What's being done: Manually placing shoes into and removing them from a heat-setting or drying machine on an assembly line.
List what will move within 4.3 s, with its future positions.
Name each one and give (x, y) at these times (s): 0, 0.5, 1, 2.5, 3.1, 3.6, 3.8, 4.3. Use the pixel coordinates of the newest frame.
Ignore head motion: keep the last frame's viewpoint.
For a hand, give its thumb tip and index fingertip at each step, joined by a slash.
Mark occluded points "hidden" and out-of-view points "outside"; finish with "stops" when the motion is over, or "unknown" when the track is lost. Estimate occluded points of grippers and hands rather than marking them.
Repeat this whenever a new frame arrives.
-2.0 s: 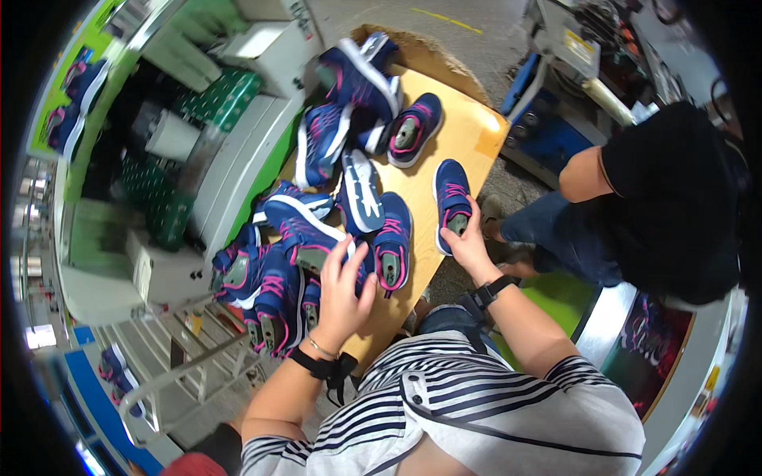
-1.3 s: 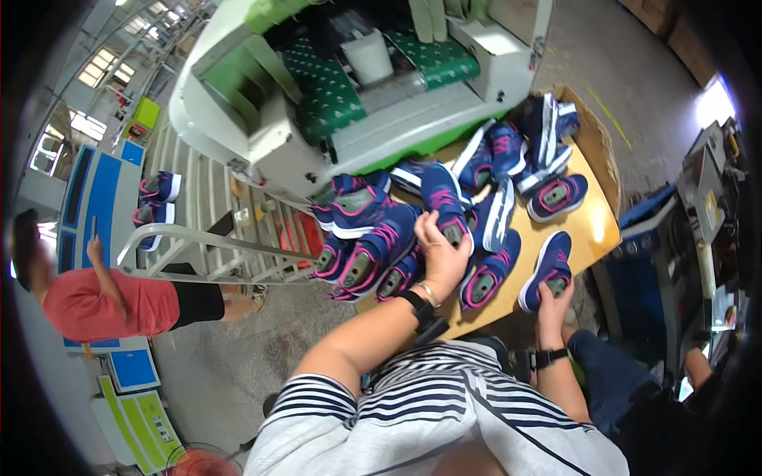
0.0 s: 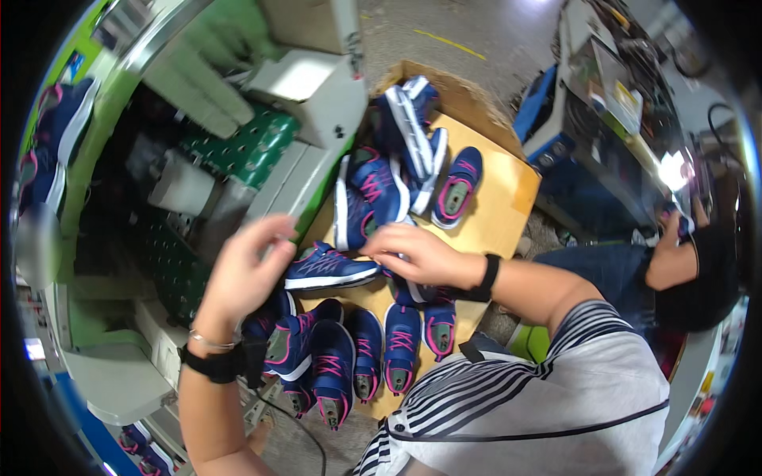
navy and pink sneaker: (402, 129) (380, 139) (415, 396) (141, 237) (120, 219) stops
navy and pink sneaker: (457, 187) (457, 187) (457, 187) (163, 129) hidden hidden hidden hidden
navy and pink sneaker: hidden hidden (408, 272) (408, 272) (372, 312) (397, 357) (412, 387) (243, 435)
navy and pink sneaker: (439, 324) (439, 324) (439, 324) (439, 324) (439, 324) (439, 324) (453, 319) (499, 318)
left hand: (284, 245)/(282, 221) (400, 155)/(376, 151) (345, 403)/(360, 374) (125, 214)/(116, 219) (364, 300)/(317, 268) (392, 345)/(354, 298) (400, 370)/(382, 336) (243, 407)/(220, 373)
right hand: (378, 260)/(369, 254) (488, 320)/(482, 314) (456, 396)/(418, 343) (176, 121)/(168, 92) (444, 279)/(435, 276) (478, 346)/(480, 324) (434, 326)/(456, 286) (510, 288)/(514, 251)

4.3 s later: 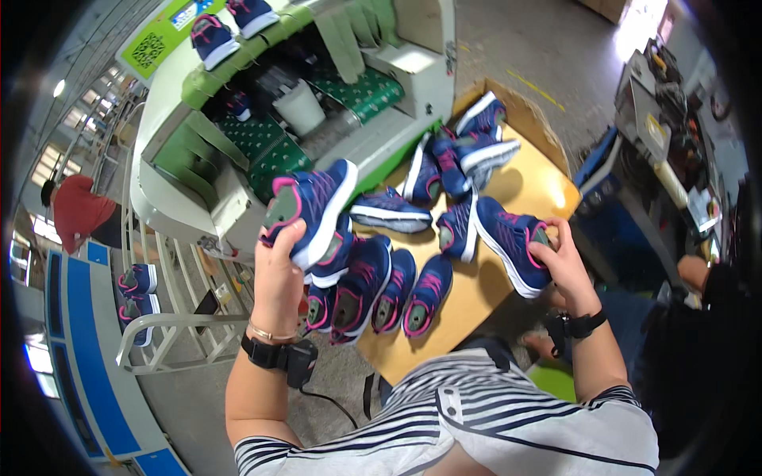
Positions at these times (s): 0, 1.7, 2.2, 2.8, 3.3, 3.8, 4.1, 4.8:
navy and pink sneaker: (310, 212) (265, 115) (265, 115) (265, 115) hidden hidden hidden hidden
navy and pink sneaker: (514, 244) (326, 66) hidden hidden hidden hidden hidden hidden
navy and pink sneaker: (488, 155) (478, 220) (466, 303) stops
navy and pink sneaker: (458, 226) (527, 248) (503, 279) (497, 281) (530, 261) (332, 69) (333, 77) hidden
navy and pink sneaker: (391, 212) (391, 212) (391, 212) (388, 217) (350, 209) (264, 142) (256, 143) (239, 114)
navy and pink sneaker: hidden hidden hidden (457, 221) (457, 221) (457, 221) (457, 221) (470, 262)
left hand: (304, 224)/(299, 198) (491, 244)/(462, 220) (431, 252)/(430, 235) (371, 212)/(357, 200) (329, 198)/(336, 189) (261, 134)/(231, 131) (274, 141)/(258, 136) (416, 290)/(451, 236)
right hand: (528, 244)/(537, 221) (519, 270)/(544, 244) (487, 312)/(517, 284) (479, 315)/(508, 286) (536, 284)/(557, 258) (339, 69)/(348, 47) (360, 98)/(359, 81) (498, 260)/(488, 240)

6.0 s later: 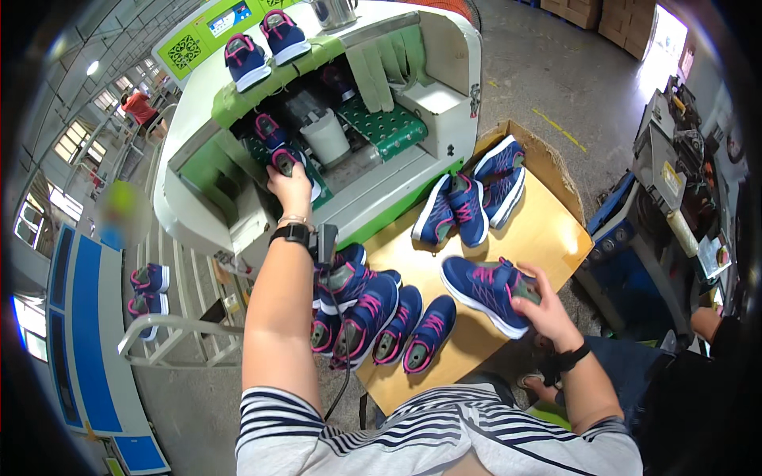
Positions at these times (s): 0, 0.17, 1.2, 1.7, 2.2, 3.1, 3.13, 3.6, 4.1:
navy and pink sneaker: (488, 294) (432, 189) (336, 98) (336, 98) (336, 98) (336, 98) (336, 98) hidden hidden
navy and pink sneaker: (289, 167) (286, 177) hidden hidden (267, 134) (267, 134) (267, 134) hidden hidden
navy and pink sneaker: hidden (502, 286) (502, 286) (504, 303) (369, 333) (292, 181) (298, 175) (292, 174) (282, 171)
navy and pink sneaker: (430, 333) (430, 333) (430, 333) (433, 333) (436, 333) (465, 326) (466, 308) (351, 108) (355, 102)
navy and pink sneaker: (505, 196) (510, 199) (536, 215) (527, 216) stops
left hand: (298, 163)/(268, 165) (296, 167)/(269, 167) (441, 294)/(440, 270) (505, 306)/(503, 297) (347, 363)/(358, 329) (280, 170)/(254, 164) (288, 167)/(263, 159) (284, 165)/(266, 149) (284, 159)/(260, 150)
right hand: (514, 304)/(520, 266) (458, 193)/(468, 161) (522, 230)/(539, 218) (523, 318)/(530, 291) (415, 349)/(441, 309) (488, 329)/(487, 291) (485, 312)/(485, 273) (352, 129)/(366, 105) (514, 225)/(540, 215)

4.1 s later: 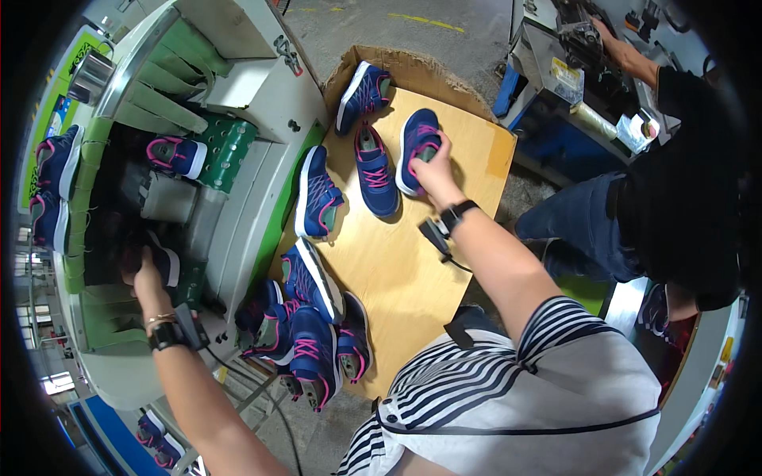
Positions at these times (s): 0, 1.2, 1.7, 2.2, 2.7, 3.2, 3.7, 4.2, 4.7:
navy and pink sneaker: (155, 259) (132, 232) (132, 232) (132, 232) (132, 232) hidden hidden hidden hidden
navy and pink sneaker: (418, 149) (410, 306) (184, 290) (178, 269) (144, 263) stops
navy and pink sneaker: (375, 173) (427, 233) (342, 240) (181, 173) stops
navy and pink sneaker: hidden (337, 163) (337, 163) (337, 163) (407, 246) (401, 313) (420, 324) (388, 301) (226, 329)
navy and pink sneaker: (312, 280) (312, 280) (312, 280) (312, 280) (312, 280) (317, 268) (428, 270) (414, 278) (324, 238)
left hand: (146, 250)/(125, 256) (422, 324)/(388, 292) (188, 287)/(159, 280) (161, 260)/(145, 262) (230, 259)/(170, 259) (326, 266)/(284, 247) (402, 299)/(403, 259) (425, 320)/(371, 299) (237, 355)/(202, 317)
right hand: (410, 162)/(437, 135) (443, 255)/(449, 218) (374, 229)/(368, 203) (229, 159)/(241, 120) (418, 261)/(401, 220) (419, 326)/(409, 293) (447, 292)/(439, 249) (429, 302)/(433, 261) (354, 233)/(361, 171)

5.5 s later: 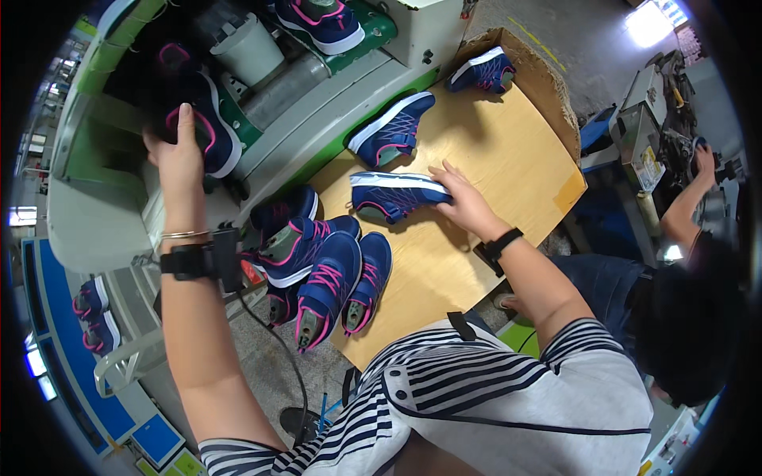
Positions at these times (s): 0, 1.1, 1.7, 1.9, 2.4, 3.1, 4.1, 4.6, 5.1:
navy and pink sneaker: (208, 125) (186, 88) (186, 88) (186, 88) (186, 88) (186, 88) hidden hidden hidden
navy and pink sneaker: (391, 129) (463, 239) (454, 262) (456, 260) (473, 270) (409, 51) outside stops
navy and pink sneaker: (399, 194) (428, 266) (420, 286) (420, 286) (420, 286) (420, 286) (420, 286) (420, 286) (428, 275)
navy and pink sneaker: hidden (372, 187) (372, 187) (372, 187) (366, 165) (283, 134) (190, 102) stops
navy and pink sneaker: (481, 71) (481, 71) (481, 71) (481, 71) (481, 71) (481, 71) (460, 150) (476, 318) (226, 250)
left hand: (187, 108)/(145, 124) (440, 288)/(419, 255) (373, 323)/(365, 293) (353, 281)/(348, 256) (352, 178)/(322, 159) (303, 162)/(256, 131) (265, 187)/(235, 150) (385, 275)/(401, 265) (251, 258)/(197, 195)
right hand: (436, 200)/(433, 175) (453, 275)/(464, 237) (448, 288)/(456, 253) (448, 290)/(458, 251) (473, 289)/(488, 252) (428, 89)/(458, 44) (466, 183)/(484, 148) (508, 362)/(509, 315) (417, 314)/(441, 256)

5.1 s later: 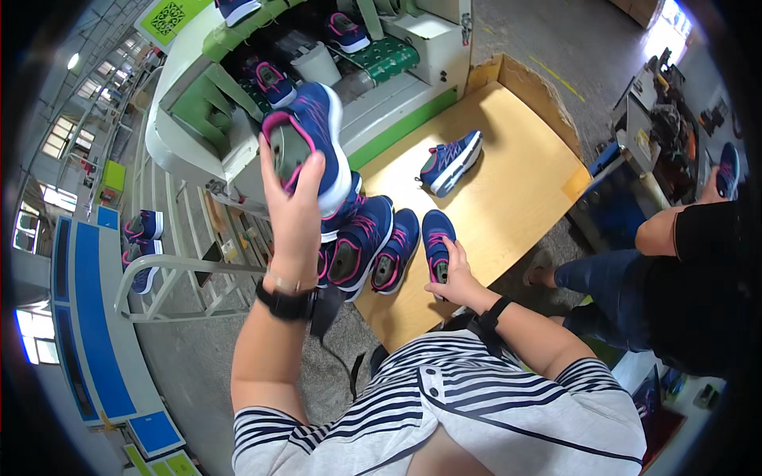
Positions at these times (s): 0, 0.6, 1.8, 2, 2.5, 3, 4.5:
navy and pink sneaker: (438, 248) (411, 93) (349, 84) (349, 84) (349, 84) (349, 84) hidden
navy and pink sneaker: (307, 145) (286, 115) (274, 106) (274, 106) (274, 106) (274, 106) hidden
navy and pink sneaker: (451, 163) (451, 163) (438, 245) (452, 257) (443, 272) (498, 216) (367, 73)
navy and pink sneaker: hidden hidden (433, 193) (433, 193) (433, 193) (433, 193) (458, 204)
navy and pink sneaker: (360, 245) (360, 245) (360, 245) (360, 245) (356, 249) (364, 247) (281, 111)
left hand: (319, 155)/(286, 131) (314, 123)/(262, 119) (447, 276)/(435, 235) (443, 302)/(449, 270) (432, 310)/(433, 281) (363, 263)/(343, 222) (304, 139)/(283, 120)
right hand: (429, 288)/(449, 236) (438, 117)/(452, 87) (449, 235)/(441, 230) (384, 274)/(374, 235) (330, 265)/(349, 230) (504, 236)/(508, 203) (458, 215)/(465, 196)

